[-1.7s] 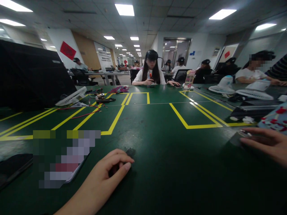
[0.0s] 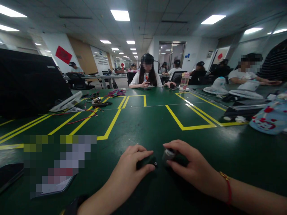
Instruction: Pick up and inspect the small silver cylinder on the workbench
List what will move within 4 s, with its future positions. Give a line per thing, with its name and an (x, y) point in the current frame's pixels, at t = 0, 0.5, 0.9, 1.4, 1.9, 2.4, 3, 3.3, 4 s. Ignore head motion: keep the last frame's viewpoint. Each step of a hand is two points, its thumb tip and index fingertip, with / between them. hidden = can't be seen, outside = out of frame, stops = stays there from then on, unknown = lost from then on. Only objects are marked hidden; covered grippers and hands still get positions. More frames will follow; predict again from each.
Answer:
small silver cylinder: (168, 156) (227, 137) (227, 137) (227, 137) (227, 137) (227, 137) (227, 137) (227, 136) (157, 157)
tiny dark metal ring: (156, 164) (156, 164) hidden hidden hidden hidden hidden hidden (156, 153)
left hand: (151, 165)/(156, 155) (124, 158)/(128, 159) (124, 161)/(130, 160) (125, 163)/(130, 161) (126, 164)/(130, 162) (125, 165)/(130, 164) (125, 165)/(130, 165) (126, 164)/(131, 164) (137, 159)/(141, 154)
right hand: (174, 160)/(166, 145) (213, 140)/(219, 124) (161, 162)/(160, 164) (229, 126)/(227, 122) (232, 131)/(232, 129) (233, 132)/(236, 130) (234, 131)/(229, 129) (229, 139)/(230, 129) (159, 172)/(158, 146)

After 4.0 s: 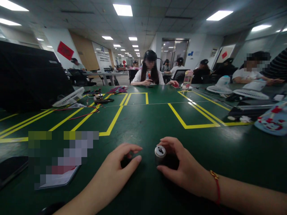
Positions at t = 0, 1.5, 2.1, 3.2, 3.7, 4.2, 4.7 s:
small silver cylinder: (160, 155) hidden (234, 138) (238, 137) (163, 155) (162, 152) (166, 155)
tiny dark metal ring: (159, 150) (159, 162) hidden hidden hidden (161, 149) (158, 155)
left hand: (141, 156)/(144, 151) (130, 156)/(132, 162) (130, 160)/(133, 166) (131, 162)/(132, 169) (130, 162)/(132, 169) (160, 152)/(165, 149) (156, 154)/(159, 155)
right hand: (163, 169)/(161, 144) (207, 146)/(209, 129) (233, 127)/(232, 126) (242, 135)/(241, 130) (169, 164)/(162, 151) (163, 164)/(161, 144) (168, 165)/(161, 148)

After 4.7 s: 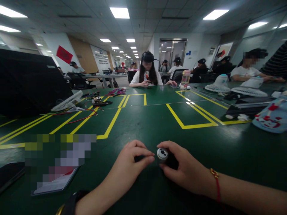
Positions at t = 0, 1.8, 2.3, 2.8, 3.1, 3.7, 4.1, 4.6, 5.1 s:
small silver cylinder: (162, 156) (235, 138) (235, 138) (235, 138) (236, 137) (158, 155) (158, 156) (159, 158) (163, 159)
tiny dark metal ring: (155, 156) hidden hidden hidden hidden hidden (158, 152) (158, 149) (157, 163)
left hand: (153, 156)/(156, 156) (125, 164)/(130, 167) (125, 164)/(130, 168) (124, 164)/(131, 168) (124, 165)/(131, 169) (126, 164)/(132, 169) (149, 157)/(155, 152) (156, 147)/(159, 148) (155, 163)/(158, 163)
right hand: (164, 166)/(157, 149) (240, 128)/(239, 130) unknown

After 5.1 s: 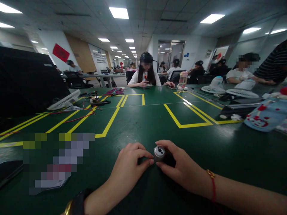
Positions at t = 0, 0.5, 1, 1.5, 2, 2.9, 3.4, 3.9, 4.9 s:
small silver cylinder: (159, 154) (217, 133) (223, 134) (223, 134) (223, 134) (223, 134) (194, 139) (155, 152) (170, 147)
tiny dark metal ring: (154, 159) (152, 160) (152, 160) (190, 131) hidden hidden hidden (156, 149) (155, 159)
left hand: (152, 160)/(155, 160) (123, 156)/(127, 160) (124, 160)/(128, 165) (124, 160)/(127, 167) (124, 161)/(128, 169) (124, 163)/(128, 170) (125, 163)/(129, 170) (133, 159)/(139, 157) (146, 154)/(149, 152)
right hand: (161, 164)/(156, 146) (213, 135)/(216, 125) (169, 161)/(163, 147) (194, 134)/(191, 130) (228, 125)/(228, 124) (231, 123)/(227, 123) (199, 141)/(198, 131) (159, 165)/(157, 142) (172, 154)/(169, 137)

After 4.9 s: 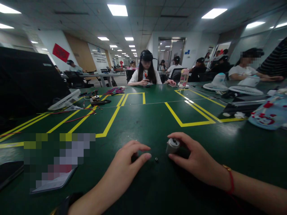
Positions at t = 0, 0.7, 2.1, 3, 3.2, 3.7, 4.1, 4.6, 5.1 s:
small silver cylinder: (172, 147) (229, 131) (229, 131) (164, 154) (157, 155) (159, 154) (164, 153) (193, 136) (210, 134)
tiny dark metal ring: (157, 159) (157, 159) hidden hidden hidden (159, 148) (157, 159) (157, 161) (157, 161)
left hand: (148, 154)/(151, 152) (125, 158)/(128, 164) (125, 163)/(129, 169) (126, 164)/(130, 170) (129, 163)/(134, 167) (155, 147)/(159, 149) (154, 160)/(157, 161) (138, 157)/(142, 157) (125, 156)/(127, 162)
right hand: (174, 154)/(171, 137) (183, 153)/(179, 140) (233, 122)/(236, 124) (172, 161)/(167, 148) (161, 165)/(156, 148) (161, 166)/(156, 145) (166, 163)/(161, 148) (193, 139)/(192, 127) (198, 143)/(201, 125)

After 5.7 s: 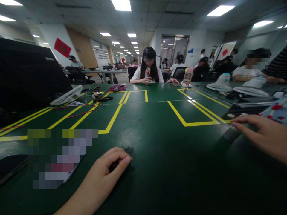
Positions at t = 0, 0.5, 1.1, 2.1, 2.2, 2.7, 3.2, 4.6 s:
small silver cylinder: (232, 134) (232, 134) (221, 133) (169, 151) (169, 151) (209, 131) (235, 132) (235, 132)
tiny dark metal ring: hidden hidden hidden (157, 143) (159, 151) (159, 157) (159, 157) hidden
left hand: (130, 157)/(133, 165) (130, 158)/(131, 166) (130, 159)/(132, 168) (156, 144)/(160, 146) (156, 151)/(160, 153) (131, 153)/(136, 151) (128, 156)/(132, 158) (128, 159)/(131, 156)
right hand: (234, 123)/(232, 124) (239, 127)/(237, 126) (220, 135)/(220, 126) (170, 161)/(163, 139) (171, 161)/(165, 140) (209, 135)/(209, 123) (187, 149)/(183, 136) (242, 130)/(238, 124)

